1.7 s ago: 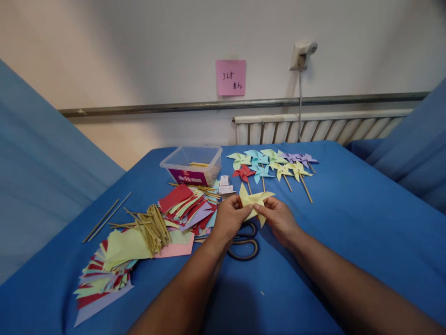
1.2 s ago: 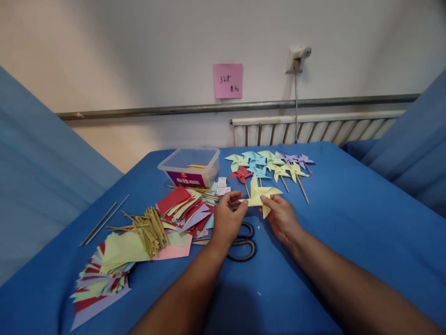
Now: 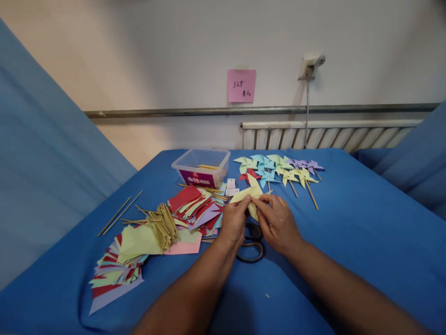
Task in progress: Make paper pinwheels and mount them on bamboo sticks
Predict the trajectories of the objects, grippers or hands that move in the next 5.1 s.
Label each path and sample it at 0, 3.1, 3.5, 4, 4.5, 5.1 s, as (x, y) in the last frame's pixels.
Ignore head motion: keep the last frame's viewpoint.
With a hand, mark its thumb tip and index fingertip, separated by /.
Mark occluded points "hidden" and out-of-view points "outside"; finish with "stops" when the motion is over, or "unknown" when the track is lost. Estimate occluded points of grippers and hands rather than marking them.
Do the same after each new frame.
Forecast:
yellow paper pinwheel: (252, 196) (244, 203) (238, 179) (253, 192) (242, 188) (247, 190)
bamboo stick: hidden (249, 215) (269, 199) (252, 234) (272, 220) (258, 219)
left hand: (254, 196)/(254, 194) (262, 208)/(263, 211) (240, 183)/(238, 179) (252, 190)/(251, 191) (243, 189)/(240, 188) (249, 193)/(247, 190)
right hand: (260, 212)/(250, 200) (245, 217)/(241, 202) (268, 203)/(265, 195) (244, 209)/(246, 215) (265, 198)/(266, 206) (251, 198)/(251, 203)

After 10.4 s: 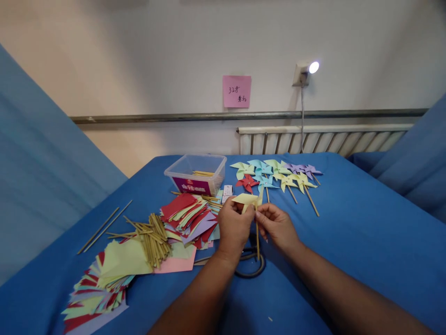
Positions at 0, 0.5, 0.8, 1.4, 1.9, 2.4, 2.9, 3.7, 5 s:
yellow paper pinwheel: (252, 200) (252, 200) (253, 201) (265, 199) (257, 203) (257, 204) (249, 200) (255, 202) (247, 201)
bamboo stick: (257, 233) (260, 232) (260, 232) (262, 227) (263, 231) (259, 233) (248, 229) (251, 235) (250, 230)
left hand: (252, 206)/(248, 204) (253, 206)/(248, 207) (255, 206)/(250, 203) (247, 197)/(242, 191) (258, 203)/(253, 202) (260, 204)/(256, 204) (254, 201)/(251, 202) (258, 203)/(257, 204) (252, 201)/(246, 200)
right hand: (254, 212)/(257, 217) (254, 211)/(259, 219) (255, 210)/(261, 220) (262, 206)/(262, 210) (255, 215)/(257, 216) (254, 215)/(255, 217) (265, 202)/(257, 211) stops

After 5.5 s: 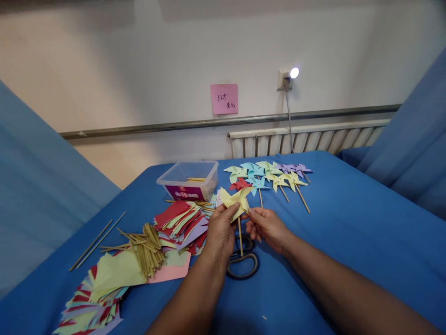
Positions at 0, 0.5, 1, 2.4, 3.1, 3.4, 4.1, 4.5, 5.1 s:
yellow paper pinwheel: (236, 202) (250, 208) (250, 209) (251, 208) (257, 204) (256, 204) (252, 211) (251, 210) (258, 203)
bamboo stick: (240, 230) (241, 235) (242, 240) (243, 237) hidden hidden (250, 246) (247, 240) (246, 237)
left hand: (242, 203)/(239, 201) (254, 212)/(251, 210) (255, 212)/(253, 208) (247, 204)/(244, 212) (254, 211)/(250, 207) (257, 215)/(251, 208) (249, 204)/(245, 196) (243, 198)/(242, 200) (253, 211)/(251, 212)
right hand: (249, 207)/(243, 217) (259, 197)/(258, 205) (259, 199)/(260, 204) (251, 206)/(250, 205) (257, 199)/(256, 200) (257, 199)/(256, 200) (253, 209)/(247, 205) (254, 207)/(250, 204) (259, 200)/(260, 204)

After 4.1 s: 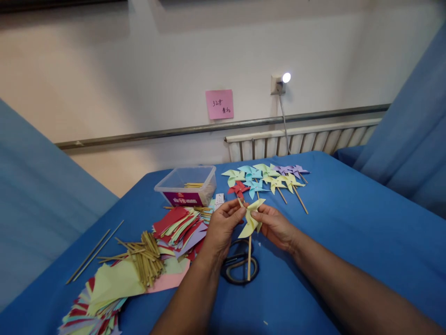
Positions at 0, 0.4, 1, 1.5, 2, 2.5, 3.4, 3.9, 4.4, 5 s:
yellow paper pinwheel: (250, 215) (249, 214) (256, 206) (248, 211) (252, 208) (250, 210) (235, 208) (232, 204) (230, 206) (239, 209)
bamboo stick: (249, 250) (246, 245) (245, 241) (244, 238) (245, 238) (244, 239) (234, 238) (241, 235) (247, 234) (238, 240)
left hand: (247, 208)/(243, 200) (241, 203)/(240, 204) (251, 215)/(249, 216) (250, 211)/(244, 211) (258, 219)/(249, 218) (251, 212)/(244, 219) (241, 209)/(236, 206) (235, 205)/(230, 207) (235, 206)/(229, 208) (242, 211)/(238, 210)
right hand: (251, 213)/(245, 209) (252, 211)/(248, 208) (257, 204)/(259, 207) (250, 209)/(249, 207) (252, 207)/(252, 206) (252, 209)/(251, 207) (249, 218)/(249, 220) (238, 233)/(244, 236) (241, 229)/(247, 230) (245, 221)/(253, 226)

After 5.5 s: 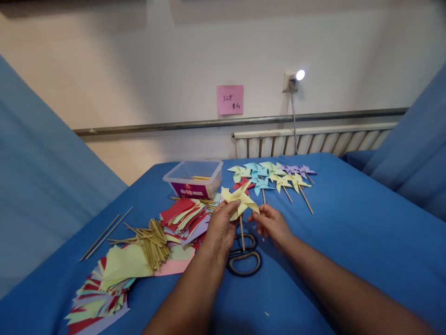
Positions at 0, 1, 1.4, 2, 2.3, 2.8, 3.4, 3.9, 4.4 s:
yellow paper pinwheel: (240, 200) (236, 201) (240, 196) (270, 181) (316, 177) (309, 179) (312, 184) stops
bamboo stick: (242, 227) (247, 228) (249, 219) (276, 200) (319, 188) (313, 189) (316, 193) (319, 198) (319, 198)
left hand: (243, 201)/(236, 202) (242, 201)/(235, 200) (237, 197)/(235, 199) (240, 200)/(239, 198) (245, 205)/(244, 201) (251, 208)/(249, 205) (260, 217)/(258, 215) (217, 208)/(217, 204) (183, 212)/(173, 207)
right hand: (250, 213)/(254, 217) (243, 229)/(249, 231) (245, 221)/(251, 224) (274, 198)/(274, 203) (318, 191)/(317, 193) (316, 190)/(315, 193) (314, 189)/(314, 193) (240, 216)/(243, 216) (241, 221)/(241, 221)

